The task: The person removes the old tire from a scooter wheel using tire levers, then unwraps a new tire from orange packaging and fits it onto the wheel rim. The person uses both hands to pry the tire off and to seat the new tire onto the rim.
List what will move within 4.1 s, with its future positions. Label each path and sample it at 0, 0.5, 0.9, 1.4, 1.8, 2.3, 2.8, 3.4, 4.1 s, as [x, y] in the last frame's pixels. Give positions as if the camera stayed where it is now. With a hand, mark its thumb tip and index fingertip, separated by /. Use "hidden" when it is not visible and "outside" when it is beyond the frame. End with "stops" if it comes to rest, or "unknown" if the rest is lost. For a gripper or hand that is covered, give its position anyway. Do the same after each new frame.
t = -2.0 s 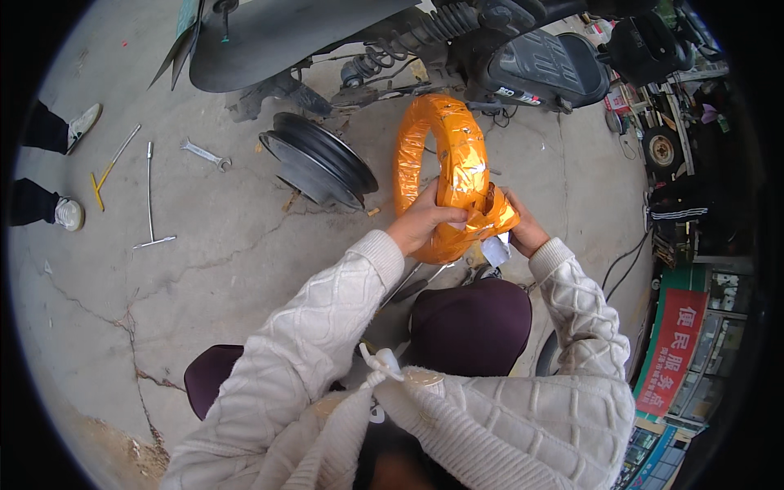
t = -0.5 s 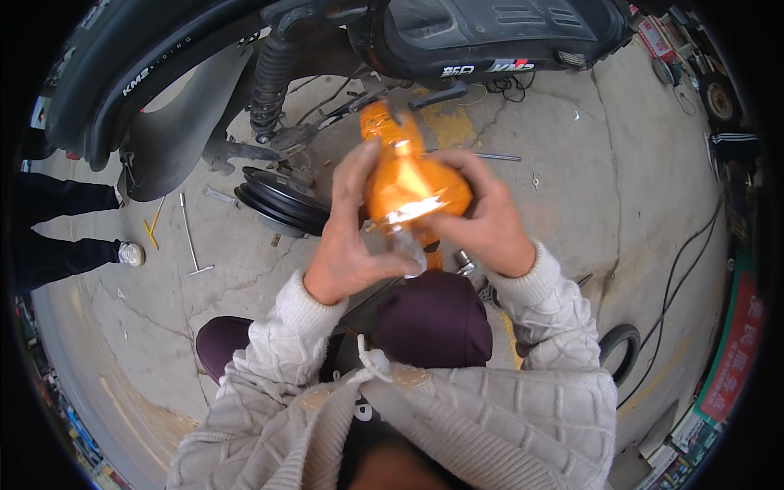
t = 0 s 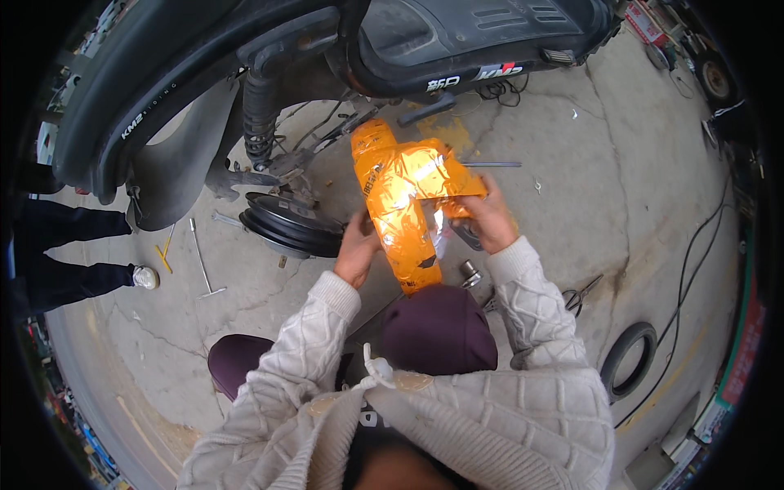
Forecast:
orange foil tire wrapping: [439, 178] [369, 241] [391, 188] [428, 207] [307, 209] [413, 198] [450, 166] [421, 208] [366, 232]
left hand: [388, 225]/[375, 203] [384, 240]/[369, 222] [382, 236]/[327, 162] [393, 243]/[386, 219] [341, 229]/[292, 191] [384, 227]/[394, 219] [373, 204]/[338, 167] [408, 235]/[395, 211] [385, 237]/[375, 219]
right hand: [447, 203]/[455, 178] [410, 218]/[406, 199] [426, 182]/[419, 134] [431, 202]/[428, 183] [424, 170]/[415, 136] [407, 220]/[408, 203] [457, 176]/[481, 150] [415, 221]/[407, 205] [417, 215]/[408, 202]

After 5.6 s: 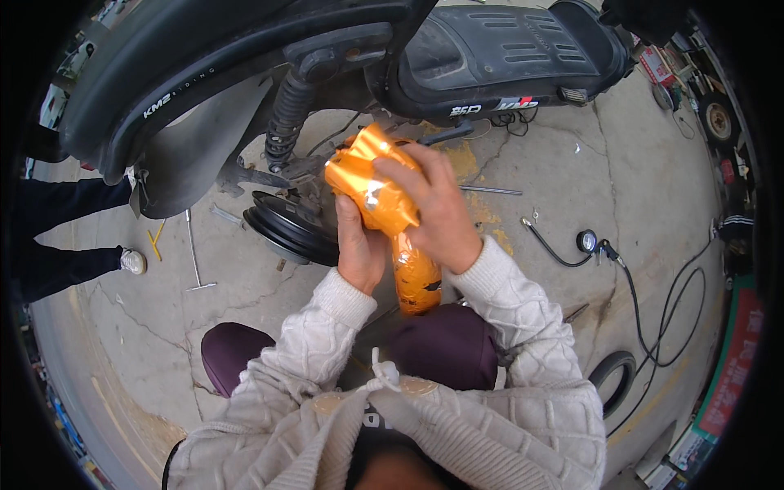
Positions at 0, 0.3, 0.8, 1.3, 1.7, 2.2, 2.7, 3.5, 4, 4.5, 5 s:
new black scooter tire: [410, 239] [410, 239] [427, 246] [443, 257] [423, 252] [422, 238] stops
orange foil tire wrapping: [374, 180] [375, 203] [327, 203] [347, 231] [336, 246] [387, 257] [505, 227] [455, 240] [362, 252] [488, 210] [381, 243]
left hand: [337, 194]/[361, 172] [367, 201]/[371, 180] [318, 202]/[326, 189] [333, 233]/[359, 193] [298, 248]/[346, 219] [392, 252]/[400, 246] [393, 238]/[392, 238] [416, 253]/[414, 238] [380, 265]/[356, 222] [396, 229]/[376, 195] [389, 235]/[377, 215]
right hand: [401, 204]/[387, 157] [415, 227]/[398, 174] [453, 293]/[433, 258] [457, 192]/[409, 206] [430, 230]/[411, 218] [436, 254]/[429, 232] [495, 238]/[511, 214] [467, 241]/[463, 222] [462, 233]/[443, 207] [484, 220]/[499, 184] [424, 233]/[407, 234]

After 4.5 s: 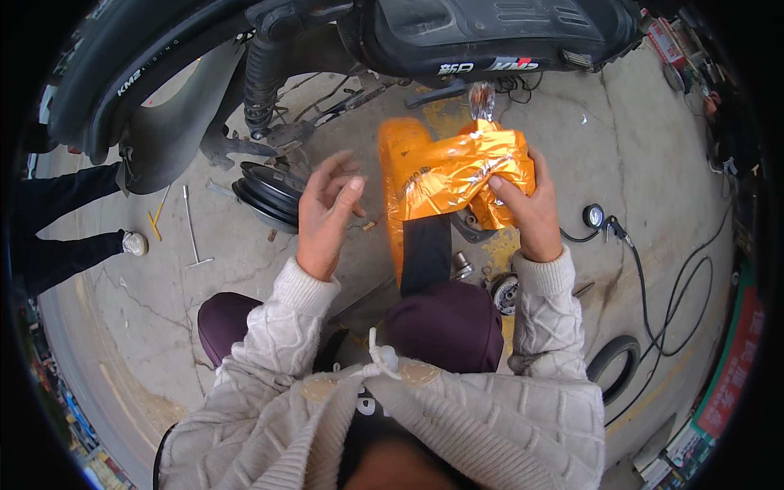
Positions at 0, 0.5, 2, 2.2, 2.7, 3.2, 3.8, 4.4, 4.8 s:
new black scooter tire: [415, 206] [415, 206] [404, 201] [412, 190] [407, 182] [417, 190] stops
orange foil tire wrapping: [480, 171] [371, 210] [375, 216] [367, 213] [373, 200] [456, 168] [437, 193] [334, 200] [429, 180]
left hand: [379, 192]/[361, 158] [378, 201]/[367, 181] [394, 231]/[373, 192] [377, 222]/[360, 189] [392, 205]/[389, 185] [361, 215]/[347, 163] [411, 212]/[408, 186] [337, 202]/[311, 169] [382, 175]/[384, 161]
right hand: [475, 181]/[494, 145] [416, 199]/[399, 201] [410, 173]/[396, 166] [415, 198]/[402, 173] [434, 186]/[427, 173] [459, 151]/[483, 127] [434, 192]/[421, 179] [444, 155]/[428, 146] [428, 169]/[422, 163]

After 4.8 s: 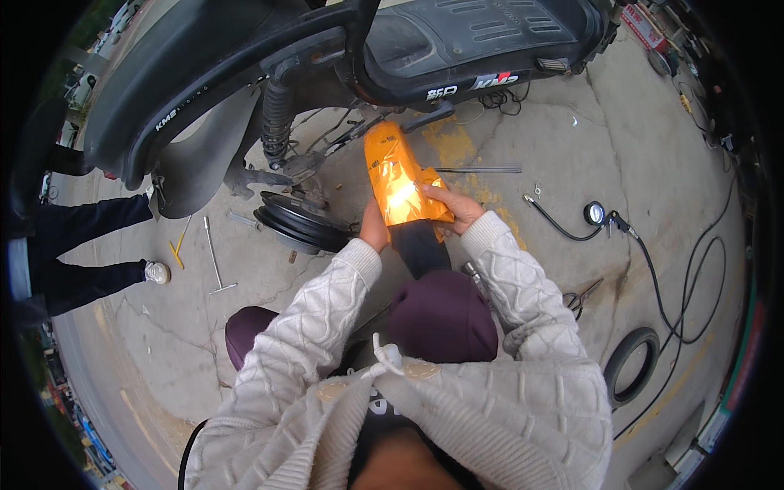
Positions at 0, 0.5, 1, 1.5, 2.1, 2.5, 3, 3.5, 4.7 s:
orange foil tire wrapping: [431, 196] [332, 202] [356, 205] [344, 212] [444, 160] [327, 218] [429, 202] [356, 158] [307, 176]
left hand: [388, 195]/[389, 183] [323, 198]/[313, 172] [338, 210]/[324, 186] [348, 211]/[333, 181] [393, 187]/[392, 179] [329, 204]/[312, 176] [422, 194]/[425, 184] [320, 167]/[334, 148] [306, 179]/[296, 150]
right hand: [428, 186]/[423, 181] [360, 228]/[353, 182] [403, 190]/[413, 169] [376, 199]/[363, 183] [449, 158]/[451, 147] [344, 239]/[341, 182] [428, 189]/[417, 194] [375, 173]/[395, 119] [337, 217]/[335, 152]

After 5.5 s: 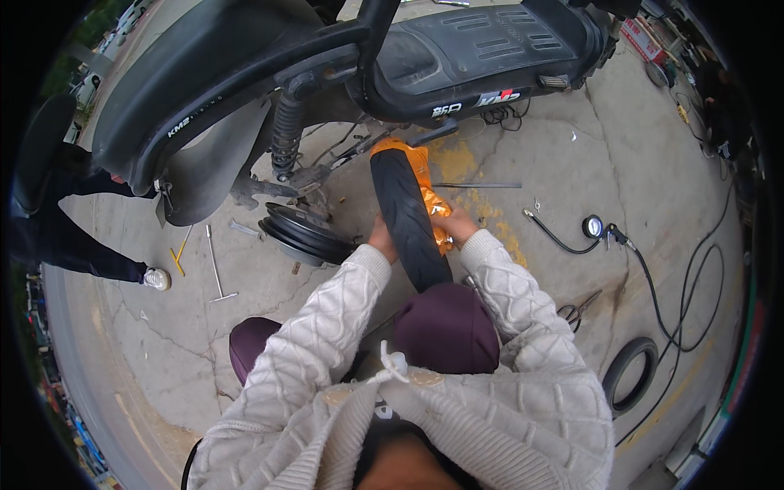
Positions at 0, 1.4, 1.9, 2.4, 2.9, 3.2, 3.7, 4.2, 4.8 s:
new black scooter tire: [407, 214] [447, 237] [433, 248] [416, 228] [410, 216] [416, 220] [420, 217] [410, 209] [410, 209]
orange foil tire wrapping: [432, 208] [214, 266] [357, 279] [345, 278] [330, 254] [400, 275] [420, 255] [453, 219] [354, 243]
left hand: [397, 208]/[398, 205] [201, 252]/[194, 222] [338, 253]/[361, 242] [321, 256]/[344, 229] [314, 244]/[318, 220] [411, 269]/[406, 233] [426, 213]/[429, 207] [380, 267]/[412, 256] [349, 252]/[348, 234]
right hand: [431, 220]/[437, 200] [456, 242]/[429, 224] [460, 296]/[427, 265] [430, 203]/[406, 204] [436, 197]/[410, 204] [431, 236]/[419, 236] [438, 220]/[431, 212] [453, 197]/[452, 150] [436, 195]/[430, 179]

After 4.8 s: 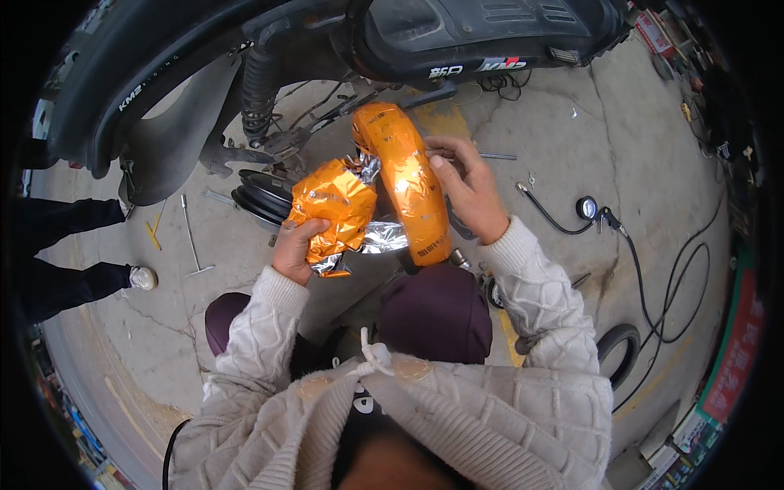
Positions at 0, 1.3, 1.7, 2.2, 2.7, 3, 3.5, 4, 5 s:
orange foil tire wrapping: [334, 214] [285, 262] [282, 257] [326, 271] [404, 241] [395, 205] [470, 186] [310, 247] [410, 184]
left hand: [329, 225]/[329, 204] [331, 256]/[338, 211] [272, 259]/[308, 219] [321, 262]/[324, 232] [425, 201]/[421, 185] [414, 184]/[418, 178] [359, 192]/[356, 179] [328, 272]/[317, 215] [399, 183]/[405, 176]
right hand: [429, 166]/[424, 147] [350, 301]/[310, 287] [336, 330]/[286, 281] [401, 194]/[389, 185] [410, 197]/[402, 186] [403, 173]/[403, 165] [475, 164]/[492, 149] [297, 264]/[300, 208] [411, 192]/[394, 184]

